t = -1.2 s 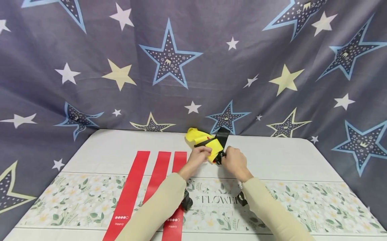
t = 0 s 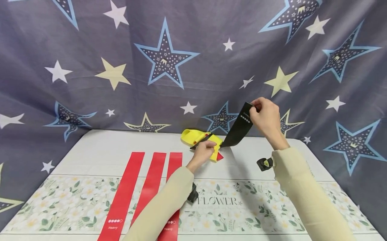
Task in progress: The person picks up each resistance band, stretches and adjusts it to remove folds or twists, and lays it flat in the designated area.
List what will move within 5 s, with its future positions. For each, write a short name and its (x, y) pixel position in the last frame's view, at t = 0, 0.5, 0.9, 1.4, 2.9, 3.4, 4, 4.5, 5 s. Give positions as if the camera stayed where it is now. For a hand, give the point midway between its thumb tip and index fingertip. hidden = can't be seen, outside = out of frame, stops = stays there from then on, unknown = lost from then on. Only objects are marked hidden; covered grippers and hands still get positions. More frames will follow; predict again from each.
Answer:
black resistance band: (237, 131) (224, 140) (222, 151) (218, 156) (210, 165) (209, 172) (203, 183) (203, 187) (196, 189)
left hand: (211, 146) (216, 146) (212, 150) (203, 155) (192, 172) (190, 189) (193, 214) (193, 221) (189, 230)
right hand: (248, 107) (232, 122) (226, 142) (214, 157) (203, 168) (212, 152) (213, 148) (210, 154) (199, 146)

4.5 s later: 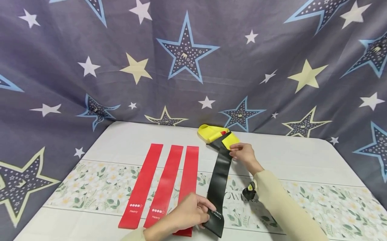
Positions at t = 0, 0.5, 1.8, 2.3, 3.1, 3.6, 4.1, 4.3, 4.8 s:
black resistance band: (219, 182) (212, 183) (212, 188) stops
black resistance band: (218, 142) (218, 142) (218, 142) (218, 142) (218, 142) (234, 136) (232, 132) (234, 130) (237, 132)
yellow resistance band: (230, 141) (230, 141) (230, 141) (230, 141) (230, 141) (242, 137) (243, 135) (245, 133) (242, 135)
left hand: (208, 214) (205, 222) (204, 225) (207, 217) (208, 155) (211, 147) (214, 137) (217, 133) (221, 133)
right hand: (227, 149) (216, 141) (212, 148) (223, 143) (233, 146) (224, 155) (226, 147) (225, 146) (231, 137)

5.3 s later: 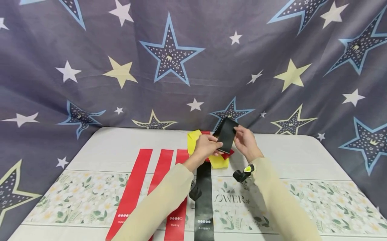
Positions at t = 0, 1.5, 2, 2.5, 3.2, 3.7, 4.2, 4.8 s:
black resistance band: (226, 135) (236, 156) (228, 151) (222, 152) (210, 174) (210, 182) (215, 200) (222, 203)
left hand: (217, 142) (214, 182) (197, 177) (181, 161) (171, 150) (177, 147) (201, 156) (218, 168)
right hand: (230, 126) (246, 120) (249, 119) (250, 138) (244, 188) (236, 208) (239, 228) outside

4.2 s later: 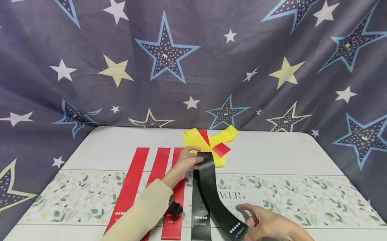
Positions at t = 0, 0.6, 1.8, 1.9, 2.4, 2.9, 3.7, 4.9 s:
black resistance band: (211, 195) (217, 199) (222, 183) (221, 181) (221, 180) (222, 181) (223, 188) (223, 190)
left hand: (198, 154) (214, 166) (212, 139) (212, 137) (213, 139) (212, 142) (214, 148) (211, 144)
right hand: (235, 223) (234, 239) (229, 219) (228, 217) (227, 214) (228, 215) (231, 228) (219, 144)

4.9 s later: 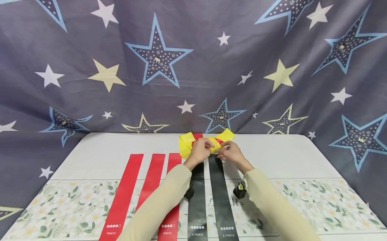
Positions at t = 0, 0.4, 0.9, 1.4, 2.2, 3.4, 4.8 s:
yellow resistance band: (188, 144) (188, 143) (188, 138) (205, 130) (200, 121) (201, 110) (203, 144)
left hand: (207, 148) (206, 147) (197, 143) (188, 140) (194, 135) (198, 127) (189, 131)
right hand: (215, 149) (209, 147) (207, 134) (205, 122) (202, 110) (199, 96) (212, 157)

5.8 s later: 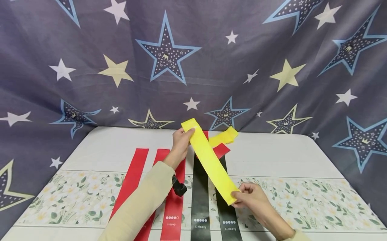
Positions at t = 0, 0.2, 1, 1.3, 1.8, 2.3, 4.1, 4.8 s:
yellow resistance band: (210, 161) (212, 164) (220, 164) (226, 164) (236, 166) (243, 173) (244, 191) (244, 191)
red resistance band: (218, 153) (218, 153) (218, 153) (218, 153) (218, 153) (218, 153) (199, 154) (199, 150)
left hand: (190, 127) (189, 127) (183, 137) (185, 150) (199, 178) (225, 207) (236, 227) (211, 166)
right hand: (230, 194) (236, 196) (255, 180) (265, 168) (265, 149) (253, 137) (223, 149) (217, 134)

